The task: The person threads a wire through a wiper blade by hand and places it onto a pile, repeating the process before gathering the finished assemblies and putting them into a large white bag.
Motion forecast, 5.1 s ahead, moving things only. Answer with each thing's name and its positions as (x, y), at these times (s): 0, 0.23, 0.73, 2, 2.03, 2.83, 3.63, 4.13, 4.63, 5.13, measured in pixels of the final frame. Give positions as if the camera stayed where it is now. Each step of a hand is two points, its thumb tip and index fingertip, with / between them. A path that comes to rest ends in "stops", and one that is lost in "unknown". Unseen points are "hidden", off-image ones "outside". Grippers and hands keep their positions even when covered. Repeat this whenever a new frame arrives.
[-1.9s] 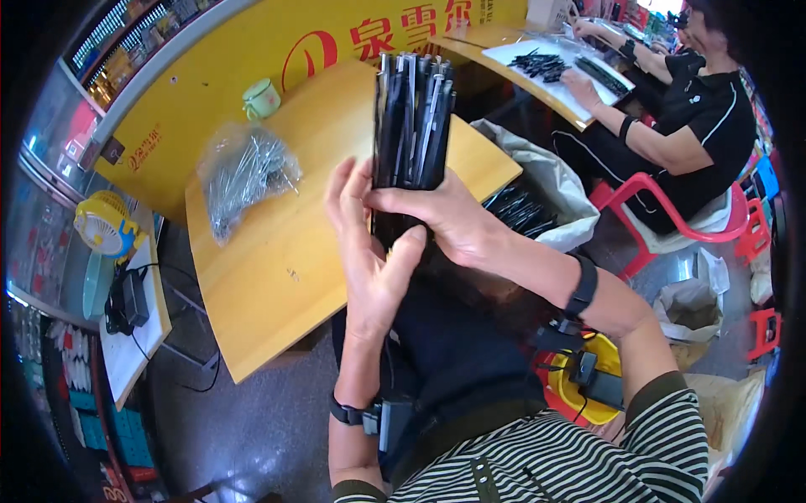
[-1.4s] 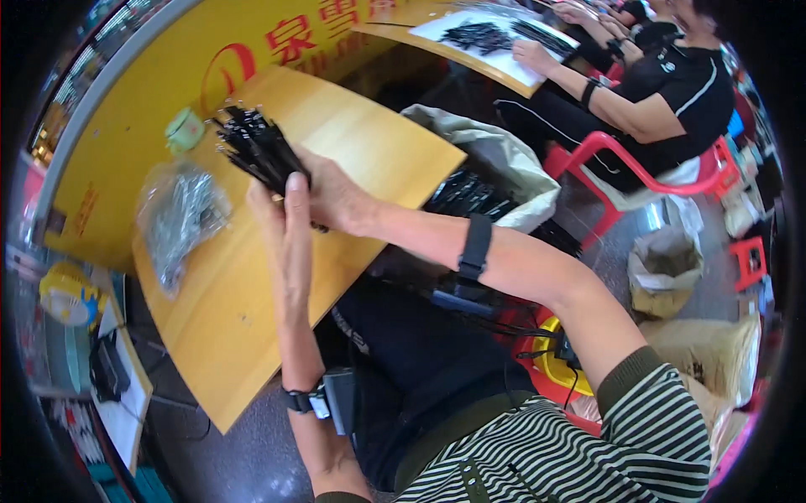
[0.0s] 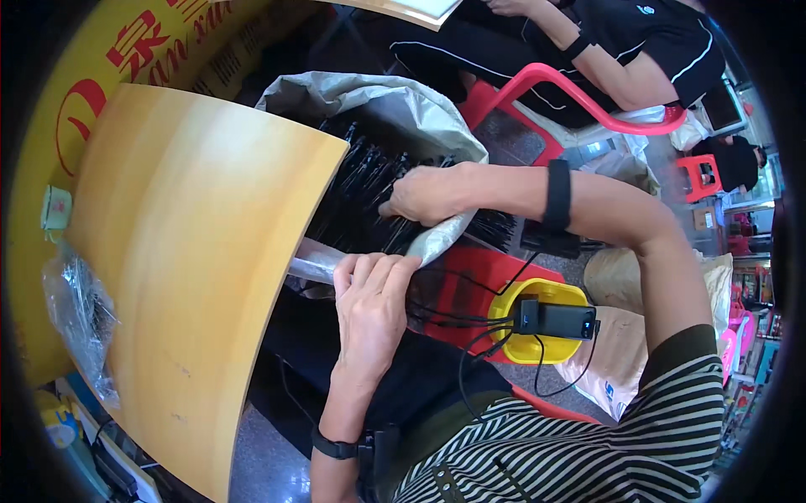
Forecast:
bundle of assembled black wiper blades: (401, 199) (392, 168) (376, 182) hidden hidden hidden hidden hidden hidden hidden
large white woven bag: (375, 174) (374, 167) (376, 176) (381, 190) (379, 191) (373, 154) (387, 137) (386, 144) (390, 140) (384, 145)
left hand: (404, 276)/(413, 261) (397, 246)/(404, 234) (400, 253)/(410, 238) (298, 302)/(289, 279) (291, 300)/(282, 282) (295, 277)/(263, 255) (328, 160)/(331, 149) (323, 184)/(321, 170) (338, 177)/(332, 165) (323, 183)/(320, 168)
right hand: (418, 214)/(397, 212) (395, 185)/(378, 185) (400, 199)/(375, 197) (277, 101)/(295, 80) (271, 105)/(286, 84) (311, 47)/(310, 24) (449, 190)/(444, 179) (460, 232)/(461, 231) (468, 236)/(471, 227) (483, 155)/(477, 150)

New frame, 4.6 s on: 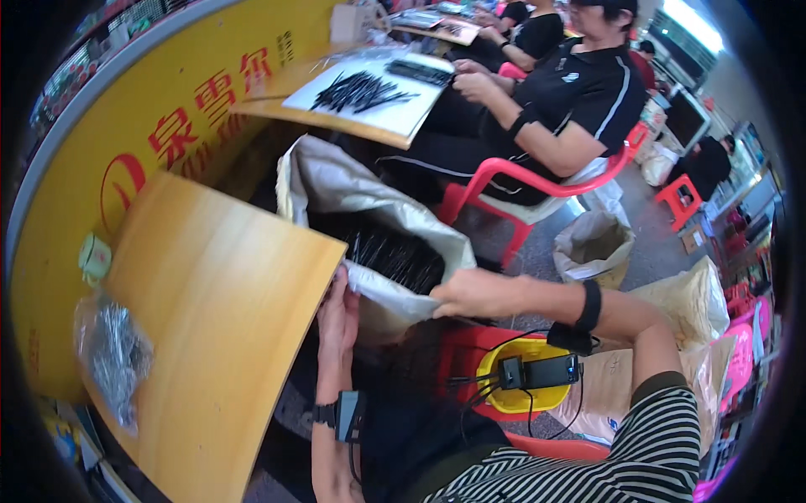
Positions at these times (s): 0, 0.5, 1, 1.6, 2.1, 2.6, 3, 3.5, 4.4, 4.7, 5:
large white woven bag: (380, 241) (377, 246) (381, 249) (368, 241) (375, 273) stops
left hand: (342, 271)/(337, 262) (332, 274)/(329, 264) (331, 287)/(328, 277) (331, 305)/(329, 292) (317, 322)/(315, 306) (271, 397)/(273, 387) (266, 426)/(263, 419) (243, 471)/(235, 461) (249, 463)/(241, 453) stops
right hand: (441, 307)/(445, 301) (451, 245)/(449, 242) (372, 220)/(356, 206) (362, 210)/(336, 188) (454, 169)/(459, 179) (473, 317)/(466, 282) (470, 327)/(467, 287) (469, 325)/(467, 292) (471, 326)/(469, 299) stops

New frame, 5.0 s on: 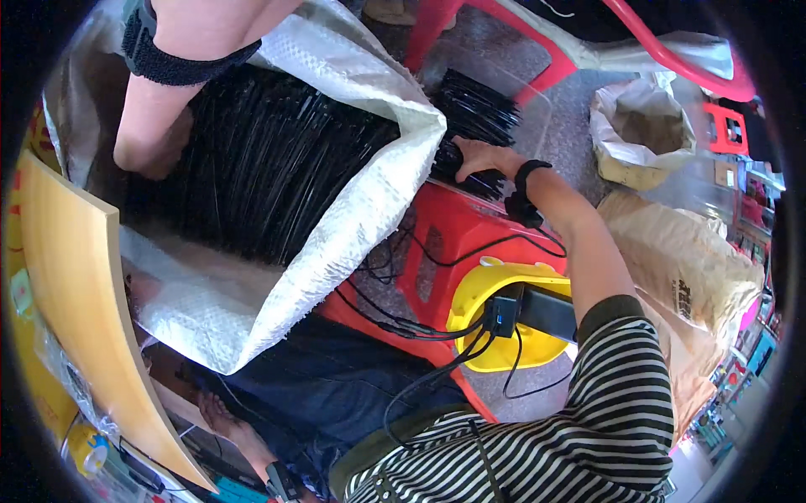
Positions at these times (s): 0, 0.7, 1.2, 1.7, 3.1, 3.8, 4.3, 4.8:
bundle of black plastic wiper parts: hidden (469, 174) (473, 175) (478, 173) (491, 127) (528, 109) (602, 115) (631, 116)
left hand: (207, 404)/(200, 391) (206, 404)/(198, 394) (204, 402)/(197, 392) (203, 401)/(198, 391) (204, 406)/(198, 395) (266, 450)/(258, 429) (364, 447)/(336, 382) (665, 90)/outside
right hand: (458, 180)/(454, 144) (453, 181)/(456, 144) (450, 181)/(455, 148) (453, 176)/(447, 150) (495, 123)/(484, 120) (546, 103)/(524, 95) (644, 125)/(587, 98) (674, 119)/(568, 76)

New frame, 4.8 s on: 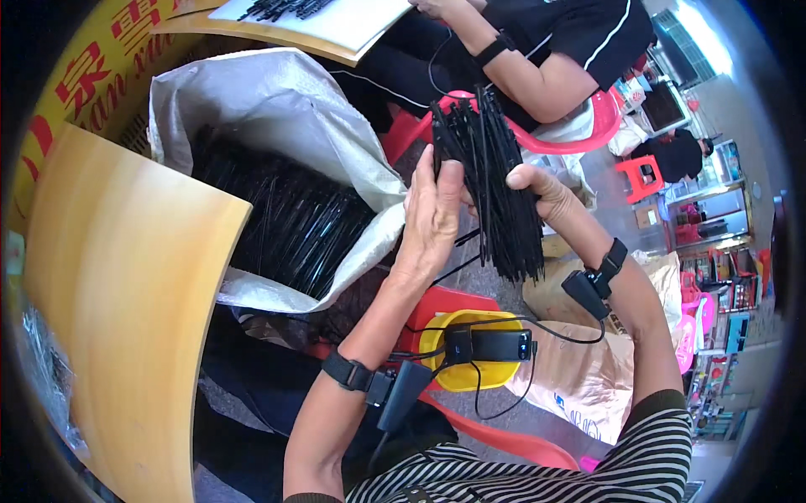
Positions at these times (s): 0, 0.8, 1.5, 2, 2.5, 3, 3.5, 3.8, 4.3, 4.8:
bundle of black plastic wiper parts: (491, 186) (298, 471) hidden hidden (95, 338) (94, 321) (95, 305) (104, 303) stops
left hand: (477, 172)/(429, 143) (74, 385)/(187, 217) unknown
right hand: (514, 180)/(470, 179) outside/(178, 498) unknown

